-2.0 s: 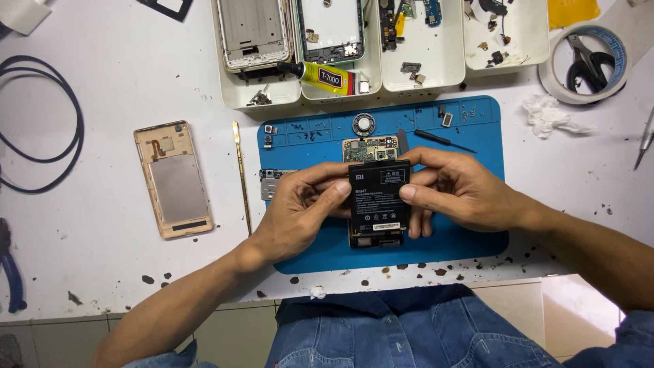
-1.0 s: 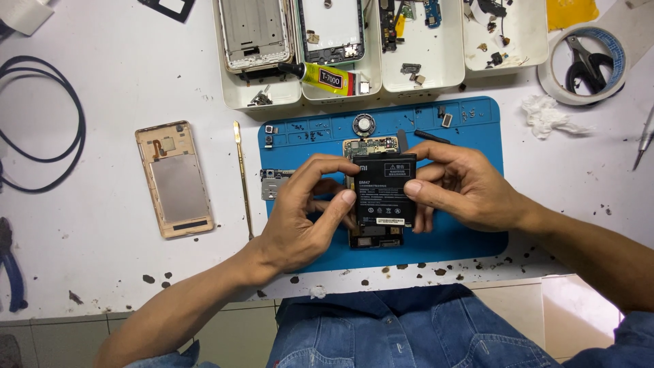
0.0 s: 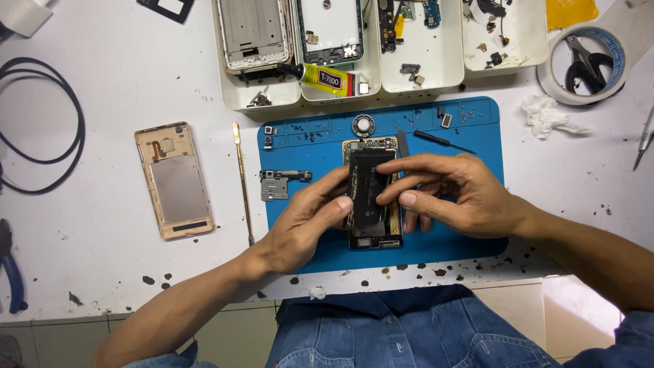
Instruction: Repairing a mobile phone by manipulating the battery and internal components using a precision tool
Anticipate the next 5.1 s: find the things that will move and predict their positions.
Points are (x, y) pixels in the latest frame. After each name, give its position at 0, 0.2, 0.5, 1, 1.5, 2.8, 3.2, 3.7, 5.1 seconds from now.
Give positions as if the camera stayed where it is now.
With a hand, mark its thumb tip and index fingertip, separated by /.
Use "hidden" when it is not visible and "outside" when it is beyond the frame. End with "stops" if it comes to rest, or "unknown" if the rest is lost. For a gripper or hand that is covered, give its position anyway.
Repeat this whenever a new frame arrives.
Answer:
left hand: (353, 205)/(375, 163) (341, 193)/(371, 161) (341, 190)/(370, 159) (348, 194)/(367, 162) (355, 202)/(369, 163) (350, 222)/(372, 174) (357, 221)/(375, 177) (357, 219)/(374, 177) (346, 224)/(373, 173)
right hand: (403, 198)/(378, 169) (405, 198)/(380, 170) (406, 196)/(384, 171) (408, 178)/(400, 143) (406, 185)/(396, 150) (406, 178)/(391, 152) (408, 175)/(394, 149) stops

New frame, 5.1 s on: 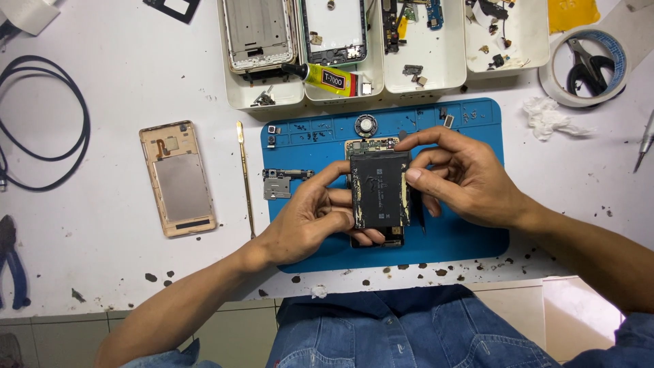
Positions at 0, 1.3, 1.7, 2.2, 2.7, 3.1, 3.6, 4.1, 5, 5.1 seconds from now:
black Mi phone battery: (380, 190) (378, 194) (378, 195) (382, 196) (384, 199) (388, 204) stops
left hand: (348, 223)/(376, 173) (355, 221)/(374, 181) (355, 218)/(377, 181) (363, 220)/(379, 180) (365, 224)/(383, 186) (369, 229)/(388, 191) (367, 228)/(390, 193) stops
right hand: (412, 174)/(398, 145) (409, 181)/(397, 154) (414, 173)/(399, 153) (412, 179)/(399, 156) (419, 179)/(403, 160) (419, 180)/(405, 163) (423, 178)/(407, 169) (418, 185)/(406, 169) stops

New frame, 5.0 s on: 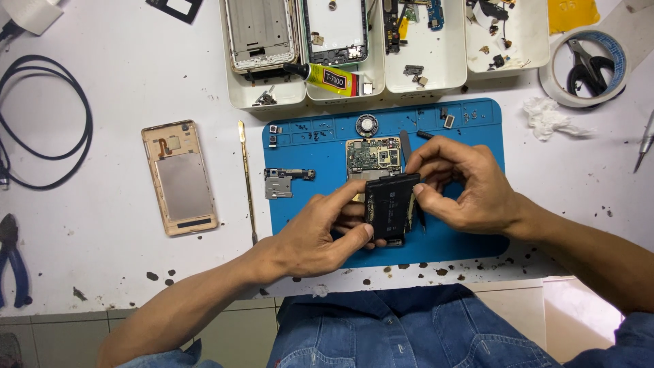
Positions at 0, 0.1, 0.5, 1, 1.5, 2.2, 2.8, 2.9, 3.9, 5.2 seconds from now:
black Mi phone battery: (390, 206) (391, 207) (392, 208) (390, 209) (376, 211) (372, 211) (374, 207) (374, 206) (374, 201) (384, 201)
left hand: (368, 226)/(392, 193) (369, 227)/(392, 196) (369, 229)/(393, 199) (367, 228)/(392, 196) (356, 204)/(384, 188) (351, 206)/(377, 196) (348, 218)/(380, 191) (354, 216)/(381, 191) (348, 225)/(379, 185) (379, 225)/(385, 160)
right hand: (419, 185)/(408, 170) (417, 189)/(407, 172) (420, 189)/(409, 174) (418, 190)/(407, 175) (407, 197)/(393, 173) (401, 203)/(388, 173) (403, 195)/(390, 163) (402, 196)/(389, 164) (399, 202)/(392, 158) (382, 230)/(391, 175)

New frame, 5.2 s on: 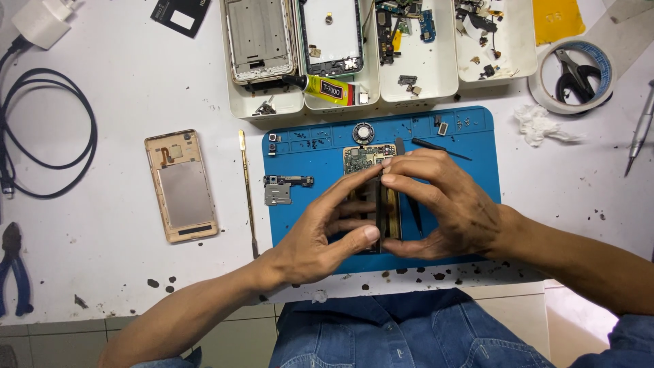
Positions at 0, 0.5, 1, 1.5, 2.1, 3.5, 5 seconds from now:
black Mi phone battery: (379, 206) (371, 201) (372, 197) (366, 189) (367, 187) stops
left hand: (375, 229)/(380, 166) (347, 211)/(371, 160) (348, 207)/(366, 162) (344, 199)/(357, 156) (345, 218)/(355, 148) (348, 220)/(346, 140) (358, 211)/(352, 142)
right hand: (379, 235)/(386, 181) (376, 240)/(387, 171) (379, 232)/(390, 161) (385, 228)/(394, 149) (394, 214)/(392, 142) (386, 232)/(389, 152) (385, 226)/(394, 147)

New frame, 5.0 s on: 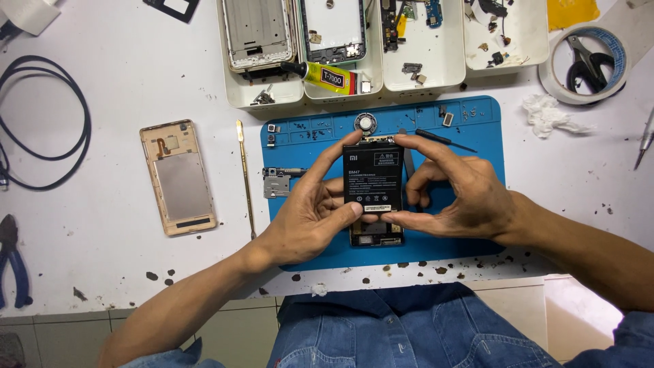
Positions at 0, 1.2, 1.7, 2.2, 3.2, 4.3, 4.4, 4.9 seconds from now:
black Mi phone battery: (373, 179) (185, 175) (162, 180) (164, 178) (171, 189) (172, 171) stops
black ESD tweezers: (410, 169) (410, 169) (410, 169) (410, 169) (410, 169) (434, 125) (438, 124) (446, 118)
left hand: (361, 205)/(355, 133) (180, 194)/(127, 152) (150, 196)/(129, 167) (195, 192)/(149, 167) (201, 192)/(162, 178) (375, 247)/(396, 239) (369, 233)/(375, 229) (368, 236)/(376, 226)
right hand: (388, 220)/(399, 139) (400, 199)/(399, 134) (400, 201)/(396, 137) (401, 193)/(390, 141) (415, 191)/(430, 174) (425, 129)/(410, 115) (426, 126)/(413, 112) (432, 118)/(421, 111)

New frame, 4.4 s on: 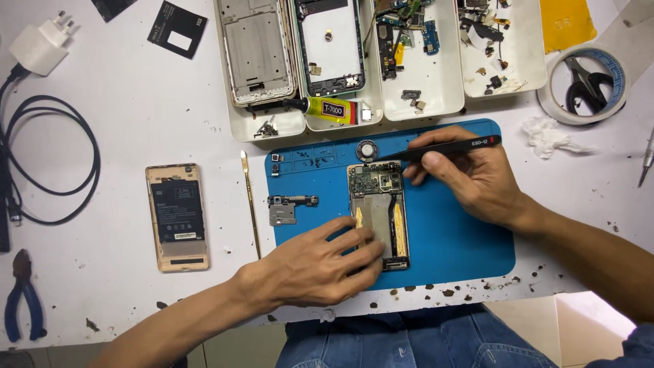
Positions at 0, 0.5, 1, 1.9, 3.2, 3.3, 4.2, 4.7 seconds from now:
black ESD tweezers: (436, 150) (445, 145) (443, 146) (444, 167) (417, 240) stops
right hand: (425, 160)/(412, 145) (430, 152)/(419, 144) (427, 153)/(418, 146) (428, 178)/(431, 162) (398, 236)/(387, 235) (394, 235)/(384, 232) stops

